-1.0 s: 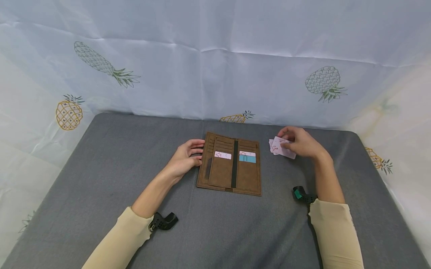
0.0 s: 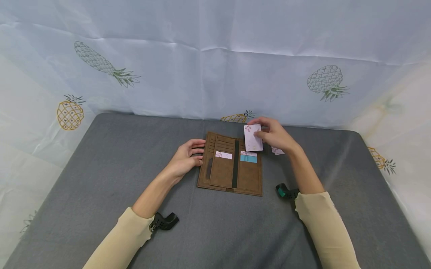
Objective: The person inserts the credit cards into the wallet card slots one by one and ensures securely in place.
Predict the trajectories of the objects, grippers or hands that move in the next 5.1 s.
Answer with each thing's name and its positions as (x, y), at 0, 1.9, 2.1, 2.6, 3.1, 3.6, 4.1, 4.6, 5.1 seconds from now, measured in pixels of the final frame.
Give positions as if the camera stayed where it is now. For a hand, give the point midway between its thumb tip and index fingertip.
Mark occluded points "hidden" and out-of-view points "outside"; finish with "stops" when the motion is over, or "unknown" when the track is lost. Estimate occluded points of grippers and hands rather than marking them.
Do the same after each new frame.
pale pink credit card: (253, 138) (227, 140) (227, 141) (227, 143) (224, 147) stops
right hand: (253, 129) (230, 133) (229, 135) (227, 141) (225, 147) (224, 148) (224, 148) (225, 147) (240, 141)

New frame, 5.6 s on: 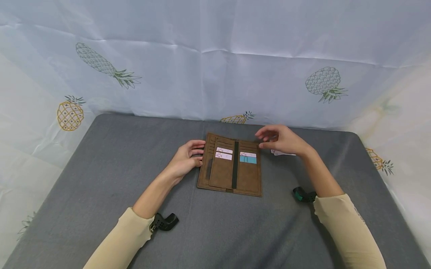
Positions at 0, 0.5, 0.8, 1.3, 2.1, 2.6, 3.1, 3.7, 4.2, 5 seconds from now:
pale pink credit card: (281, 146) (279, 147) (280, 146) (282, 147) (279, 147) (265, 141) (257, 138) (250, 139) stops
right hand: (260, 142) (273, 145) (275, 147) (276, 148) (277, 138) (265, 133) (259, 130) (251, 130) (250, 131) (250, 135)

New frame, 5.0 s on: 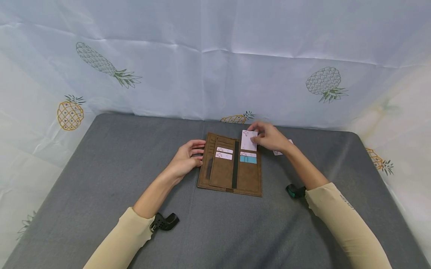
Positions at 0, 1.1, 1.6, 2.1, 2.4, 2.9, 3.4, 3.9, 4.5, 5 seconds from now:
pale pink credit card: (278, 152) (278, 152) (278, 152) (278, 152) (278, 152) (278, 152) (281, 147) (281, 147) (282, 147) (272, 144)
right hand: (250, 135) (249, 147) (249, 147) (251, 144) (254, 143) (268, 142) (276, 148) (276, 149) (278, 141) (270, 134)

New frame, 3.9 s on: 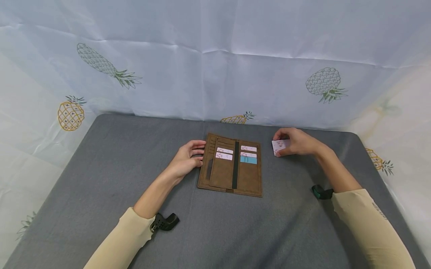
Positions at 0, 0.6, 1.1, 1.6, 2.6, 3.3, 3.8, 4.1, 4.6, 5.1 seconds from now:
pale pink credit card: (281, 146) (282, 147) (272, 144) (257, 139) (233, 135) (229, 135) (228, 137) (227, 139) (226, 142) (225, 144)
right hand: (276, 149) (278, 141) (270, 134) (259, 130) (237, 127) (232, 128) (231, 132) (229, 136) (228, 143) (228, 145)

